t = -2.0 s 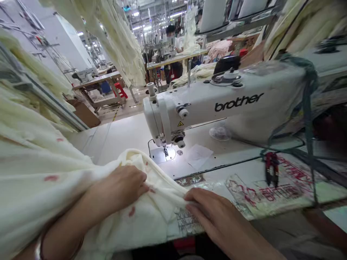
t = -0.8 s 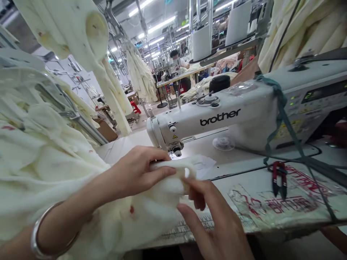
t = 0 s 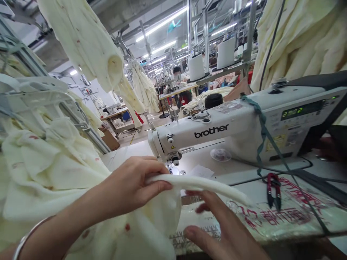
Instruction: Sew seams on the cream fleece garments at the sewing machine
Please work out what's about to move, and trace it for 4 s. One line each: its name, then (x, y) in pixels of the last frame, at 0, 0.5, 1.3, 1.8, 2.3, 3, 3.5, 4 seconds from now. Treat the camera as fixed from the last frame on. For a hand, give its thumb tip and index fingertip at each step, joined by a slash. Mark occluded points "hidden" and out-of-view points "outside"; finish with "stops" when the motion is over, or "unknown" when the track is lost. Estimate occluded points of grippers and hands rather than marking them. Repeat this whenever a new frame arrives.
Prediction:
cream fleece garment with pink prints: (81, 184) (100, 192) (110, 183) (109, 199) (102, 199) (107, 187) (112, 182) (114, 181)
left hand: (171, 183)/(172, 185) (181, 206)/(180, 201) (159, 204)/(164, 199) unknown
right hand: (183, 225)/(178, 206) (200, 211)/(195, 208) (188, 199)/(192, 203) (181, 210)/(186, 214) (226, 211)/(239, 226) (191, 197)/(194, 198) (186, 187)/(190, 187) (181, 186)/(184, 184)

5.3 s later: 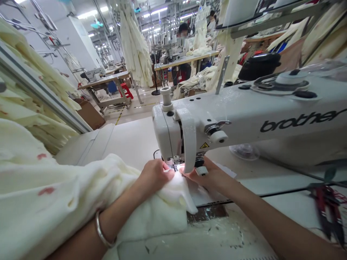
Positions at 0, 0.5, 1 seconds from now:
left hand: (172, 171)/(170, 177) (170, 167)/(170, 169) (168, 165)/(168, 162)

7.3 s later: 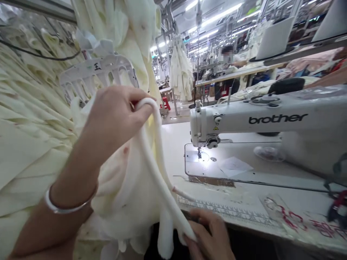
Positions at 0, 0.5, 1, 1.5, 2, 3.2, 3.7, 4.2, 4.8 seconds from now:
cream fleece garment with pink prints: (127, 184) (144, 178) (149, 145) (145, 151) (151, 147) (148, 145) (149, 145) (146, 148) (146, 146)
left hand: (149, 104)/(153, 101) (164, 131)/(168, 130) (189, 171)/(185, 174) (202, 181)/(200, 175) (207, 171)/(201, 175) (199, 153)/(198, 155) unknown

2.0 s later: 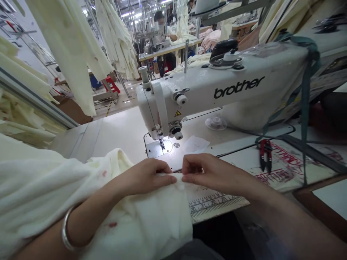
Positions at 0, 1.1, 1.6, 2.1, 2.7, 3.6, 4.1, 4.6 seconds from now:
cream fleece garment with pink prints: (79, 182) (81, 170) (83, 168) (81, 174) (76, 174) (84, 169) (92, 166) (89, 165)
left hand: (178, 178)/(171, 183) (161, 148)/(160, 151) unknown
right hand: (183, 178)/(187, 179) (171, 148)/(171, 146) (169, 147)/(167, 146) (166, 143)/(167, 145) (176, 168)/(165, 170) (174, 170)/(167, 173) (172, 164)/(169, 171) (172, 162)/(167, 167)

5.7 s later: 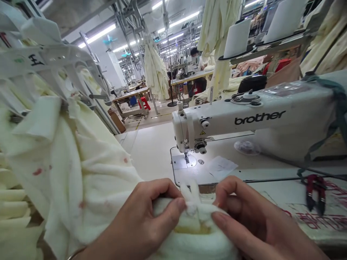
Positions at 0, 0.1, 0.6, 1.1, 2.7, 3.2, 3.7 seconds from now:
cream fleece garment with pink prints: (95, 188) (95, 187) (90, 185) (120, 178) (131, 159) (129, 161) (126, 162)
left hand: (183, 197)/(179, 210) (183, 193)/(180, 204) (177, 190)/(177, 193) (211, 195)/(214, 196) (184, 158)/(183, 160) unknown
right hand: (211, 201)/(217, 212) (209, 197)/(215, 208) (193, 192)/(188, 194) (229, 195)/(217, 191) unknown

